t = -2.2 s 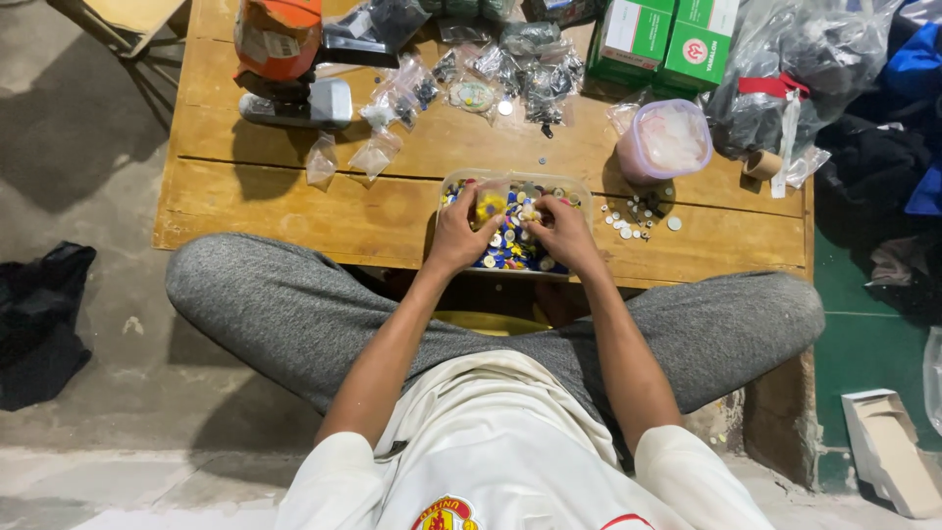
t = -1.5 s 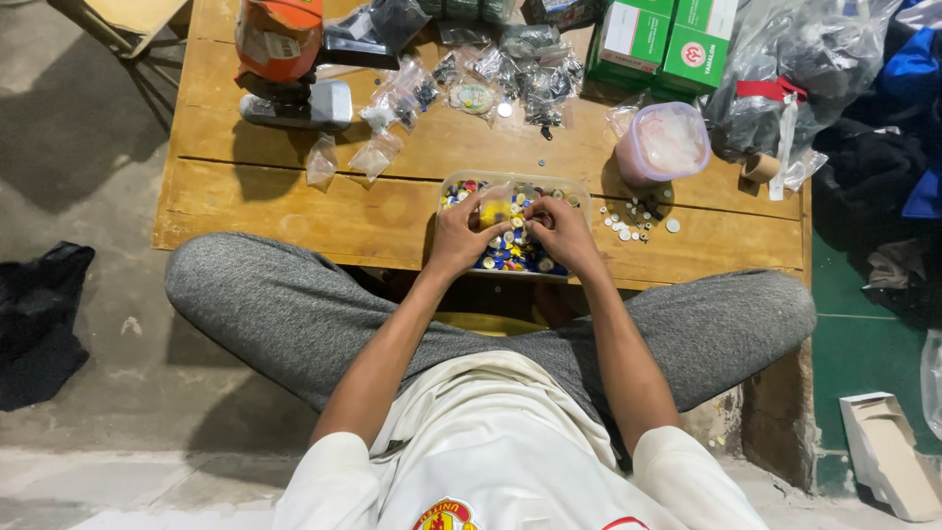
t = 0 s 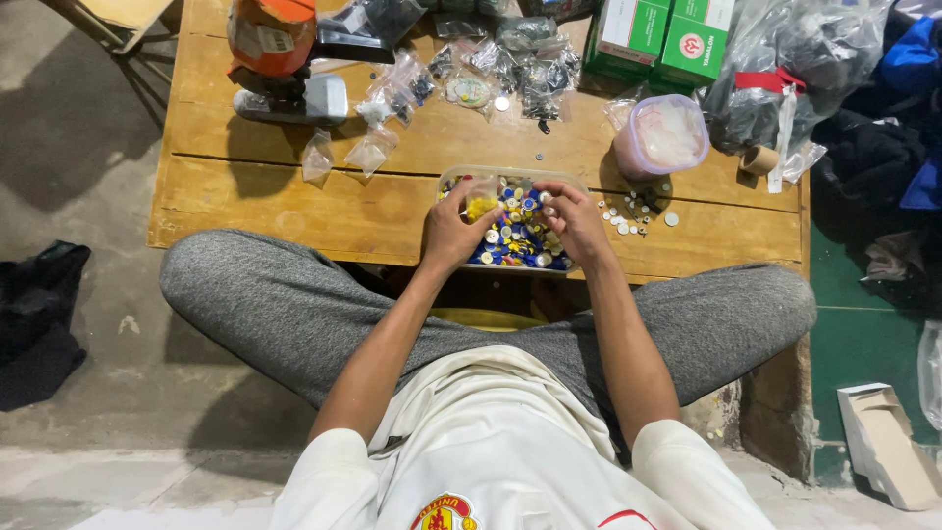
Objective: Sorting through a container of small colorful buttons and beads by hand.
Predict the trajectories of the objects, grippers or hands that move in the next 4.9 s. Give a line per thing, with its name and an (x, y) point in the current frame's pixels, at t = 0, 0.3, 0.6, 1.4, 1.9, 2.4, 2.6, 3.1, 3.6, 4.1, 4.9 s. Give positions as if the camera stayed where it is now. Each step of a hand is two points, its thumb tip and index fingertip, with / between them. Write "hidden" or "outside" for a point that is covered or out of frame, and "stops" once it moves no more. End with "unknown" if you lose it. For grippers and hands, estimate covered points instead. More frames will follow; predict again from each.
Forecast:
small clear plastic bag of yellow buttons: (481, 202) (476, 201) (477, 202) (473, 200) (476, 204) (476, 208) (482, 208) (496, 223) (454, 204) stops
left hand: (502, 211)/(484, 184) (495, 209)/(477, 180) (494, 209)/(478, 179) (494, 211)/(480, 177) (500, 201)/(485, 180) (502, 201)/(484, 178) (507, 205)/(495, 202) (519, 226)/(510, 213) (462, 190)/(468, 184) (456, 183)/(465, 182) (449, 184)/(459, 186)
right hand: (543, 200)/(536, 184) (530, 210)/(532, 182) (533, 199)/(533, 184) (545, 219)/(530, 185) (538, 230)/(534, 221) (527, 223)/(529, 221) (528, 207)/(529, 199) (528, 205)/(515, 198) (473, 252)/(472, 234) (520, 229)/(516, 217) (461, 229)/(464, 222)

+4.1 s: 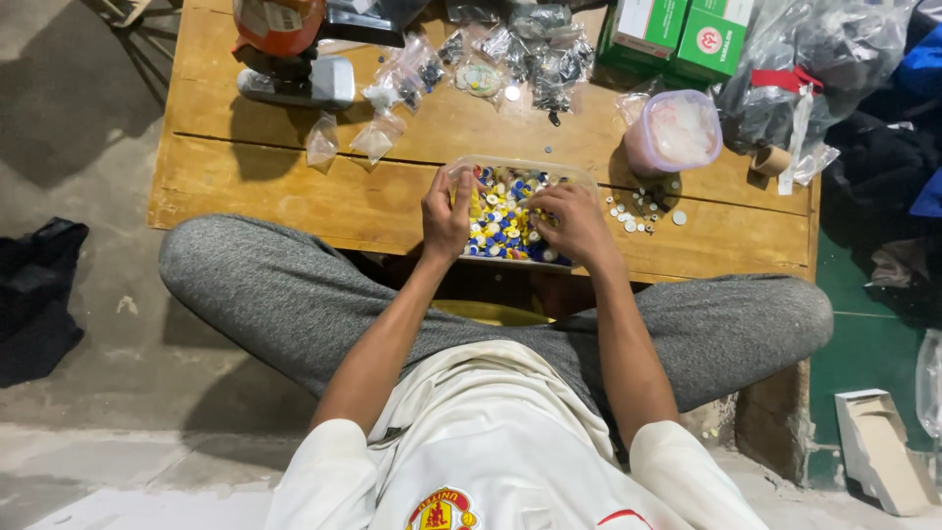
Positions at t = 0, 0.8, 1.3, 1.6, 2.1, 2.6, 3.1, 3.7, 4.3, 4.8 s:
small clear plastic bag of yellow buttons: (459, 190) (464, 194) (459, 190) (459, 191) (461, 188) (480, 196) (507, 207) (507, 212) (500, 197) (498, 196)
left hand: (465, 173)/(473, 172) (457, 173)/(467, 176) (466, 173)/(474, 177) (468, 175)/(476, 177) (473, 176)/(478, 175) (496, 188)/(494, 185) (529, 213)/(523, 197) (519, 222)/(521, 202) (512, 213)/(501, 183) (516, 207)/(503, 192)
right hand: (527, 222)/(524, 209) (466, 219)/(470, 213) (509, 220)/(502, 203) (546, 207)/(528, 197) (535, 214)/(531, 204) (535, 214)/(532, 207) (541, 199)/(540, 188) (525, 210)/(519, 200) (527, 218)/(521, 202) (533, 212)/(533, 196)

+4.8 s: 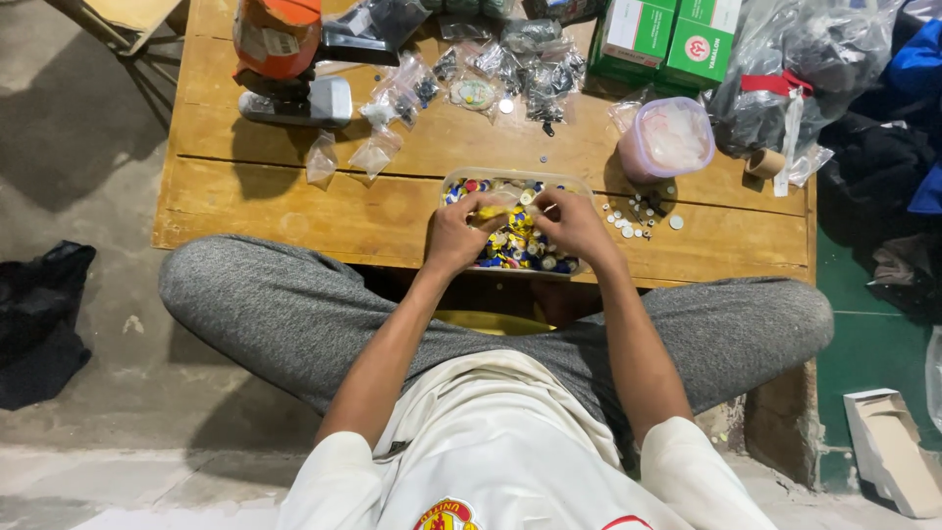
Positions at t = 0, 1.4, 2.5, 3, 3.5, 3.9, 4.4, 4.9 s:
left hand: (512, 219)/(499, 204) (503, 215)/(492, 203) (520, 224)/(518, 206) (522, 224)/(517, 205) (495, 199)/(494, 190) (498, 202)/(488, 188) (519, 214)/(514, 197) (517, 232)/(514, 202)
right hand: (530, 222)/(530, 206) (546, 202)/(541, 188) (517, 212)/(517, 203) (534, 197)/(531, 189) (530, 202)/(528, 193) (514, 228)/(512, 216) (523, 215)/(523, 205) (511, 216)/(515, 202)

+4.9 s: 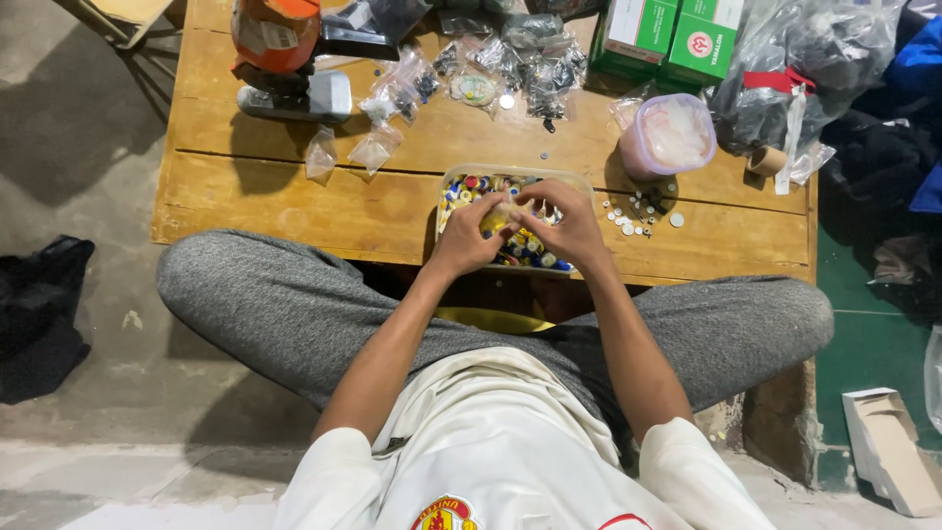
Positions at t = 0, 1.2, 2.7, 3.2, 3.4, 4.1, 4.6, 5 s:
small clear plastic bag of yellow buttons: (499, 218) (510, 207) (489, 194) (488, 195) (490, 196) (488, 196) (486, 199) (492, 204)
left hand: (517, 229)/(514, 199) (518, 237)/(511, 209) (511, 196)/(501, 180) (510, 195)/(501, 182) (512, 197)/(503, 185) (507, 195)/(501, 182) (507, 197)/(500, 185) (513, 204)/(510, 190)
right hand: (511, 213)/(516, 199) (545, 182)/(540, 173) (524, 211)/(518, 197) (520, 212)/(519, 197) (522, 205)/(522, 194) (536, 192)/(526, 177) (535, 194)/(527, 182) (542, 208)/(537, 196)

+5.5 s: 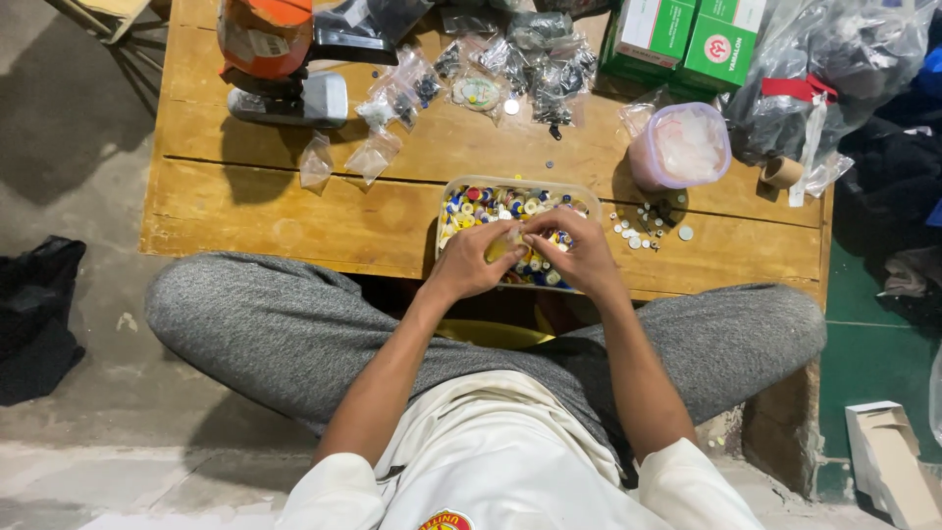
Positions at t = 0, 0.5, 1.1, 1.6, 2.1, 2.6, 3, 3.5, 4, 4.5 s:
left hand: (527, 253)/(527, 224) (521, 239)/(519, 219) (521, 234)/(515, 216) (517, 229)/(513, 216) (518, 227)/(515, 215) (522, 230)/(516, 213) (524, 242)/(522, 220) (515, 229)/(511, 212) (515, 227)/(511, 211) (519, 240)/(513, 223)
right hand: (525, 238)/(525, 229) (526, 247)/(525, 227) (532, 232)/(524, 215) (553, 224)/(540, 205) (540, 219)/(536, 197) (543, 226)/(541, 218) (538, 221)/(534, 216) (544, 226)/(539, 214) (542, 228)/(538, 221) (544, 220)/(538, 210)

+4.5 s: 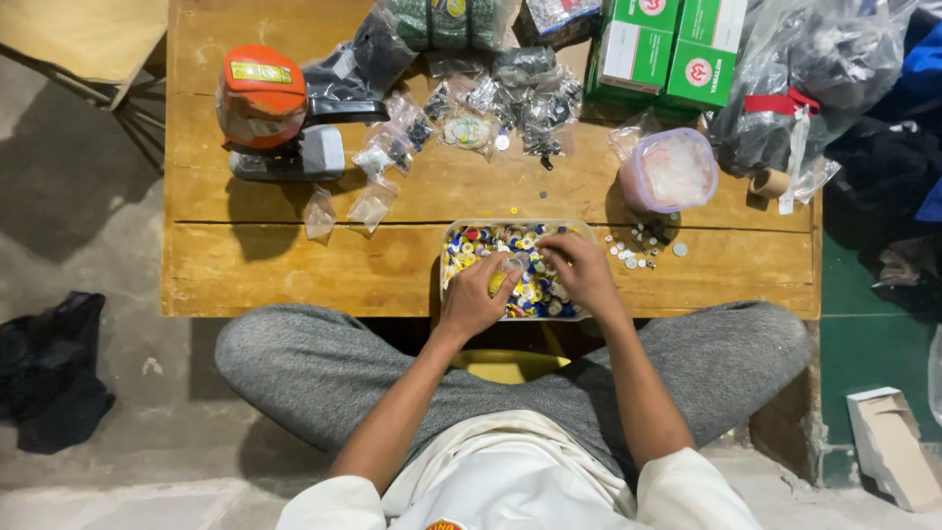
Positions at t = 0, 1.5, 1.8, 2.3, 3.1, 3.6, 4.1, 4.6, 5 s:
small clear plastic bag of yellow buttons: (505, 272) (500, 255) (501, 254) (502, 255) (500, 253) (495, 240) (495, 241) (493, 241) (482, 241)
left hand: (520, 275)/(512, 257) (514, 257)/(510, 239) (515, 257)/(509, 239) (517, 261)/(511, 241) (516, 261)/(513, 237) (510, 258)/(496, 235) (514, 261)/(494, 235) (510, 260)/(493, 235) (500, 248)/(489, 228)
right hand: (543, 252)/(537, 242) (544, 255)/(542, 245) (543, 258)/(543, 252) (544, 245)/(544, 240) (524, 258)/(522, 236) (543, 241)/(535, 227) (558, 242)/(546, 224) stops

